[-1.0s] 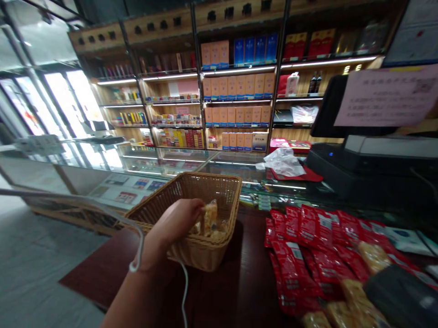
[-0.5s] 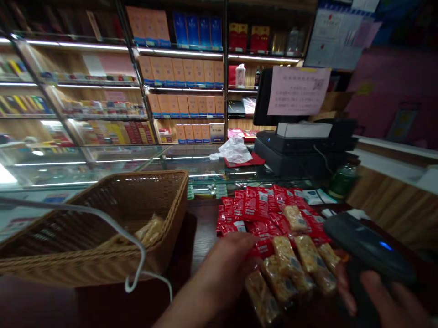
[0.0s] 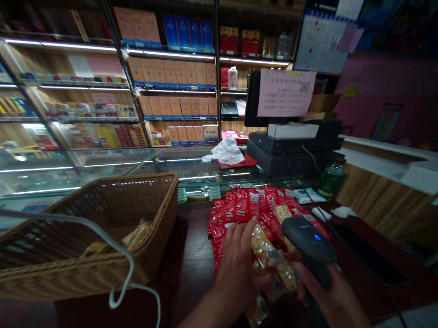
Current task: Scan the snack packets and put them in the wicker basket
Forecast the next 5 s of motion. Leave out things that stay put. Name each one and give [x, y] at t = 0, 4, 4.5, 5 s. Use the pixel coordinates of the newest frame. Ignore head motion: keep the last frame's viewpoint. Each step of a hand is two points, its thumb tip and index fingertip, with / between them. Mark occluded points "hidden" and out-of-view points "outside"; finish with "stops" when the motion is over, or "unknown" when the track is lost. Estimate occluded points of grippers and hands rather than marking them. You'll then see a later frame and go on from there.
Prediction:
black handheld barcode scanner: [308, 248] outside outside [309, 270]
clear-wrapped yellow snack: [257, 312] [257, 312] [257, 312] [263, 282]
left hand: [264, 268]/[258, 219] [213, 286]/[226, 268] outside/[267, 269] [268, 307]/[251, 242]
right hand: [294, 258]/[290, 258] outside outside [293, 300]/[292, 290]

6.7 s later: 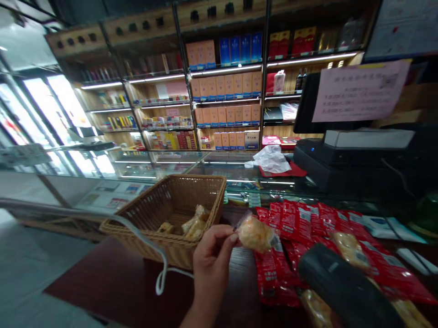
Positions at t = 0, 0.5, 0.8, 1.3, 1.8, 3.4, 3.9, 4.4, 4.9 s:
black handheld barcode scanner: hidden hidden hidden outside [414, 277] hidden hidden [436, 296] outside
clear-wrapped yellow snack: [255, 234] [174, 222] [175, 222] [177, 222] [177, 222] [177, 222] hidden hidden hidden
clear-wrapped yellow snack: [351, 250] [351, 250] [351, 250] [350, 244] [338, 259] [256, 246] [176, 213] [190, 217] [190, 217]
left hand: [232, 234]/[231, 234] [169, 208]/[173, 213] [191, 199]/[193, 195] [358, 267]/[347, 215] [350, 282]/[332, 219] [236, 247]/[238, 243] [170, 205]/[174, 208] [276, 241]/[283, 234] outside/[362, 254]

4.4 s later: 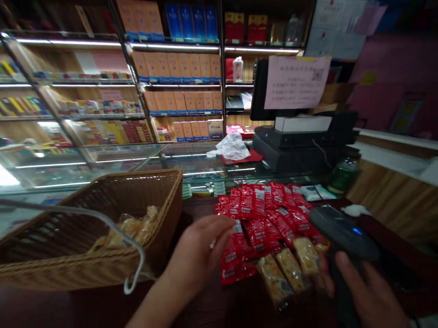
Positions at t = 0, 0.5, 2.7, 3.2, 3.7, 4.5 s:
black handheld barcode scanner: [342, 241] [372, 253] hidden hidden [409, 256] [428, 270]
clear-wrapped yellow snack: [307, 256] [310, 253] [167, 216] [123, 238] [136, 227] [136, 227]
clear-wrapped yellow snack: [322, 246] [322, 246] [322, 246] [322, 246] [322, 246] [337, 246]
left hand: [229, 231]/[237, 222] [313, 278]/[302, 221] [133, 227]/[141, 224] [124, 219]/[121, 223] [288, 237]/[292, 234] [345, 274]/[323, 212]
right hand: [340, 252]/[328, 263] [355, 257]/[347, 257] unknown

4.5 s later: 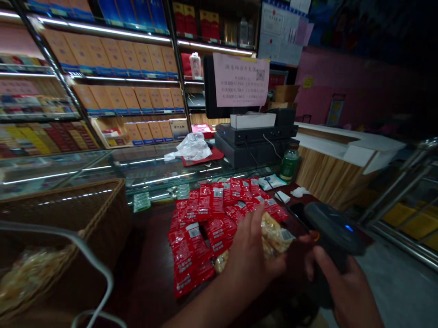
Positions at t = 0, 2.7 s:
black handheld barcode scanner: [332, 237] [283, 239]
clear-wrapped yellow snack: [275, 233] outside
left hand: [282, 257]/[264, 205] [133, 260]/[149, 241]
right hand: [314, 244]/[308, 239] [278, 254]/[277, 273]

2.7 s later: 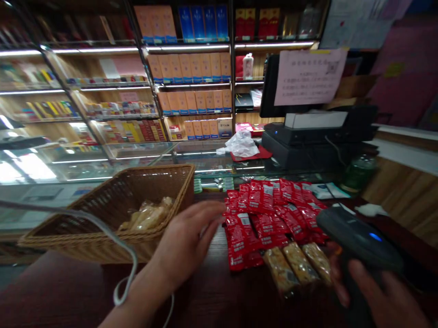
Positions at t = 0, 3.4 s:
black handheld barcode scanner: [357, 246] [366, 246]
left hand: [219, 219]/[226, 209] [193, 205]/[199, 191]
right hand: [351, 260]/[344, 279] [364, 260]/[348, 275]

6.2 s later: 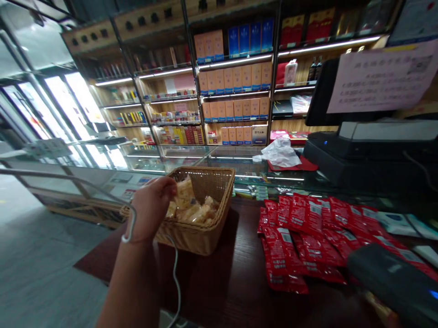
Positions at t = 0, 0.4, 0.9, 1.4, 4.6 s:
black handheld barcode scanner: hidden hidden outside outside [386, 276]
clear-wrapped yellow snack: [184, 193] [183, 210] hidden hidden hidden
clear-wrapped yellow snack: [383, 312] [383, 312] [383, 312] [383, 300] [183, 206]
left hand: [172, 188]/[177, 188] [186, 187]/[187, 184] [377, 288]/[407, 284] [355, 299]/[372, 284] [279, 236]/[272, 215]

